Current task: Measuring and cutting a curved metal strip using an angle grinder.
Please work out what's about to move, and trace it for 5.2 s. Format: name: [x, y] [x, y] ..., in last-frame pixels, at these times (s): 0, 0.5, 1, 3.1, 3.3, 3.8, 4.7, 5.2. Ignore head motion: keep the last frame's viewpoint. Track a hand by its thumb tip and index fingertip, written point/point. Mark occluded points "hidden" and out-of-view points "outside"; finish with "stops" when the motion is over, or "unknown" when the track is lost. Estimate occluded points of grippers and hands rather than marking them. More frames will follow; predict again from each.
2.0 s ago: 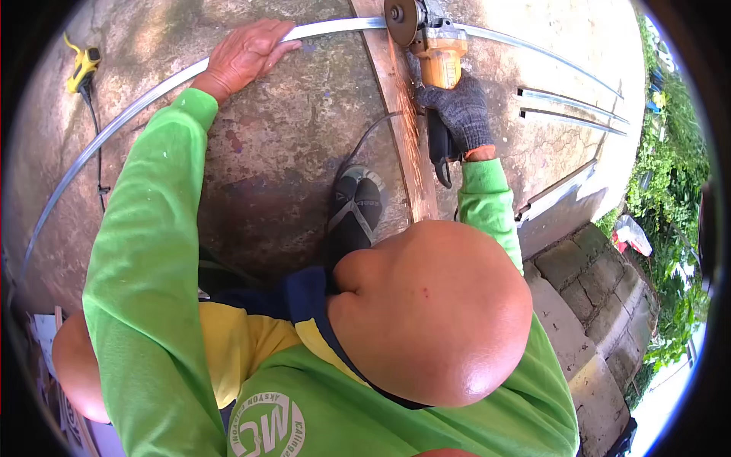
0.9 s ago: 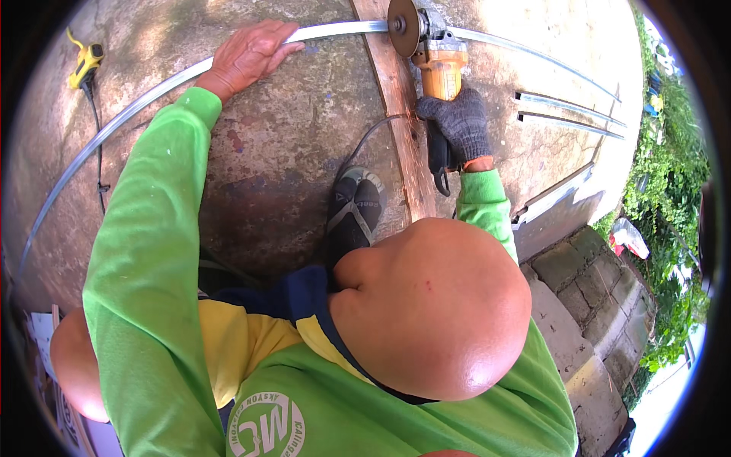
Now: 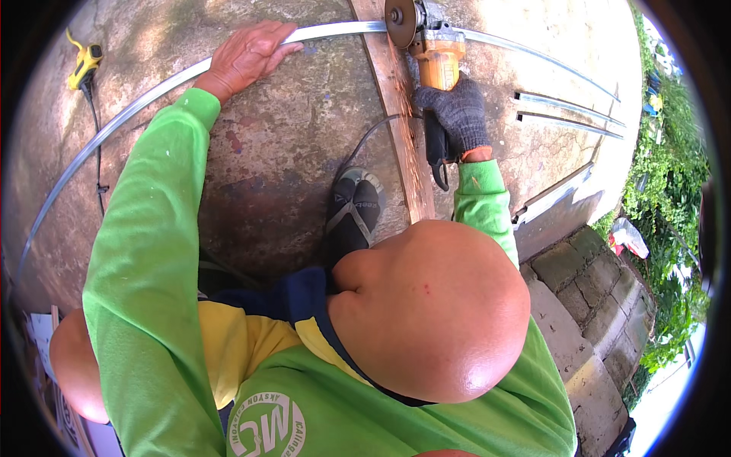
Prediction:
orange and black angle grinder: [439, 69] [438, 70] [437, 72] [445, 130] [441, 132] [440, 134] [519, 152] [522, 162]
long silver metal strip: [179, 79] [179, 80] [180, 80] [166, 113] [167, 109] [168, 114] [205, 106] [203, 106]
left hand: [295, 44]/[294, 26] [295, 45]/[295, 27] [294, 44]/[294, 27] [301, 77]/[278, 67] [303, 74]/[279, 64] [308, 77]/[284, 65] [358, 106]/[363, 97] [419, 197]/[456, 175]
right hand: [414, 94]/[435, 85] [413, 93]/[434, 87] [415, 101]/[433, 91] [417, 150]/[435, 137] [415, 150]/[434, 136] [412, 151]/[434, 135] [510, 147]/[497, 138] [515, 147]/[498, 139]

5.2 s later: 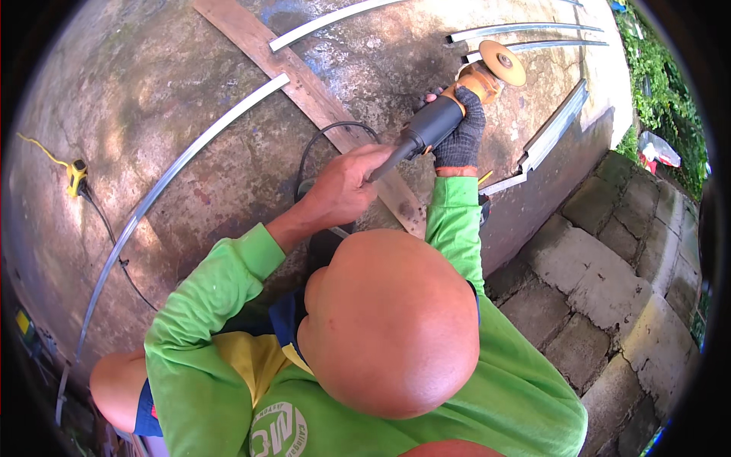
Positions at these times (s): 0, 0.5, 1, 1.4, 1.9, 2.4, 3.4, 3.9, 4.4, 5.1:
orange and black angle grinder: [457, 101] [467, 116] [475, 131] [468, 137] stops
long silver metal strip: [169, 176] [169, 176] [169, 176] [169, 176] [169, 176] [169, 176] [169, 176] [128, 236] [135, 176] [227, 79]
short silver metal strip: [365, 6] [365, 6] [365, 6] [365, 6] [365, 6] outside [494, 9] stops
left hand: [366, 184]/[397, 147] [393, 192]/[411, 165] [174, 120]/[185, 116] [92, 179]/[98, 169] [108, 156]/[111, 139] [99, 192]/[100, 176] [110, 189]/[111, 170] [135, 242]/[126, 231] [109, 258]/[97, 247] [128, 199]/[120, 182]
right hand: [461, 90]/[442, 90] [470, 111]/[453, 110] [480, 127]/[463, 123] [468, 129]/[450, 135] [411, 77]/[419, 59] [341, 38]/[343, 32] [315, 56]/[312, 41] [211, 144]/[199, 140] [311, 32]/[301, 29] [195, 135]/[192, 124]

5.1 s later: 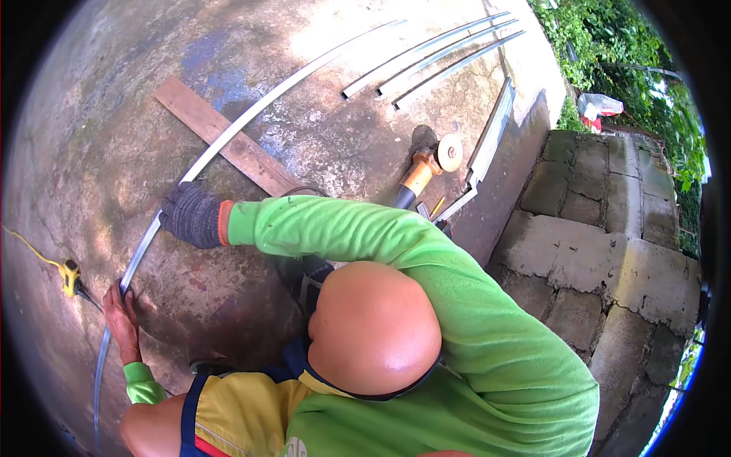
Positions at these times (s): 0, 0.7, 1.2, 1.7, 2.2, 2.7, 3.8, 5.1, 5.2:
long silver metal strip: [194, 171] [149, 229] [162, 199] [161, 191] [158, 196] [157, 221] [155, 222] [184, 163] [181, 176]
black and red tape measure: [443, 228] [443, 228] [443, 228] [443, 228] [443, 228] hidden hidden [435, 242] [434, 249]
left hand: [125, 294]/[114, 279] [121, 293]/[115, 291] [121, 295]/[114, 292] [117, 297]/[112, 282] [120, 293]/[114, 288] [126, 298]/[118, 298] [127, 315]/[118, 307] [129, 262]/[122, 258] [130, 264]/[124, 261]

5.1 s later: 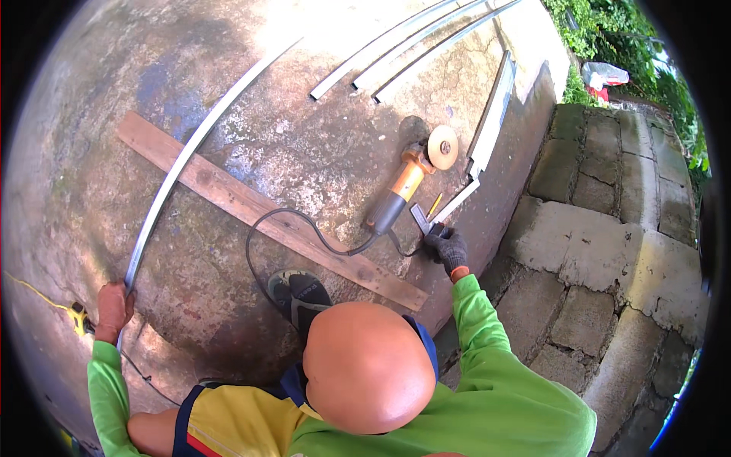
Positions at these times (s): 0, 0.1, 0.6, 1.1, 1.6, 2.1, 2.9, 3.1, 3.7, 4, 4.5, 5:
long silver metal strip: [168, 185] [166, 199] [164, 197] [157, 207] stops
black and red tape measure: [436, 241] [434, 250] [346, 236] [218, 250] [206, 248] [212, 285] [188, 286] [173, 277] [154, 272] [184, 276] [128, 300] [147, 296]
yellow pencil: [435, 205] [435, 205] [435, 205] [435, 205] [435, 205] [435, 205] [441, 191] [399, 207] [209, 286] [209, 283] stops
left hand: [130, 293]/[122, 291] [131, 295]/[125, 293] [147, 246]/[140, 246] [150, 231]/[198, 230] [202, 259]/[201, 228] [233, 308]/[215, 274] [207, 294]/[197, 264] [189, 287]/[176, 255] [168, 290]/[150, 252] [199, 302]/[171, 251] [142, 297]/[140, 266] [151, 284]/[153, 264]
right hand: [427, 238]/[442, 233] [430, 249]/[438, 239] [364, 242]/[328, 213] [210, 239]/[195, 215] [210, 242]/[208, 219] [221, 271]/[214, 259] [436, 196]/[439, 201] [431, 198]/[435, 204] [206, 273]/[199, 255] [184, 269]/[184, 255] [448, 5]/[444, 4] [242, 159]/[237, 161]

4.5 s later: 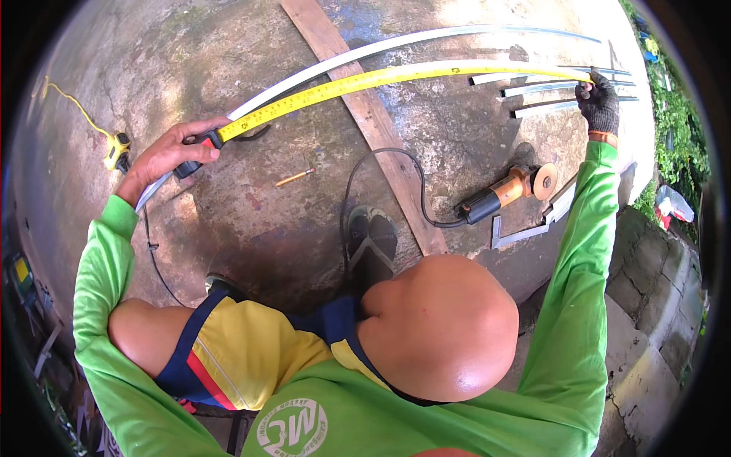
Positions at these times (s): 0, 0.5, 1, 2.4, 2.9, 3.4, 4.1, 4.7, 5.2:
black and red tape measure: [199, 151] [214, 161] [264, 145] [303, 115] [277, 124] [220, 118] [154, 168] [143, 195] [144, 196]
yellow pencil: [295, 177] [295, 177] [295, 177] [295, 177] [295, 177] [295, 177] [295, 177] [295, 177] [237, 175]
left hand: [218, 155]/[228, 129] [235, 149]/[240, 136] [295, 132]/[292, 122] [325, 99]/[316, 99] [314, 102]/[304, 102] [239, 103]/[237, 98] [173, 158]/[180, 139] [154, 193]/[158, 170] [155, 197]/[151, 174]
right hand: [591, 75]/[588, 73] [404, 91]/[390, 90] [346, 90]/[339, 99] [522, 51]/[525, 47] [508, 48]/[513, 38] [494, 34]/[492, 35] [274, 93]/[269, 79] [264, 149]/[253, 137] [306, 174]/[295, 167]

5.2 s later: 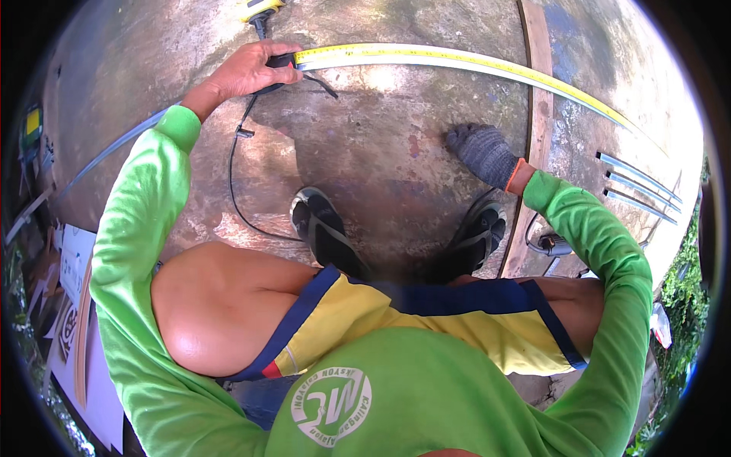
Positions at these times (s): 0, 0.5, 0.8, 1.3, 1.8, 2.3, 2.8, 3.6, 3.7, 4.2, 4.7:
black and red tape measure: [278, 69] [285, 73] [285, 76] stops
yellow pencil: [434, 117] [386, 74] [351, 47] [307, 19] [341, 34] [381, 55] [376, 60] stops
right hand: [462, 149]/[454, 137] [399, 78]/[383, 76] [384, 69]/[379, 66] [329, 12]/[319, 4] [376, 23]/[380, 21] [370, 58]/[375, 55] [366, 60]/[373, 61] stops

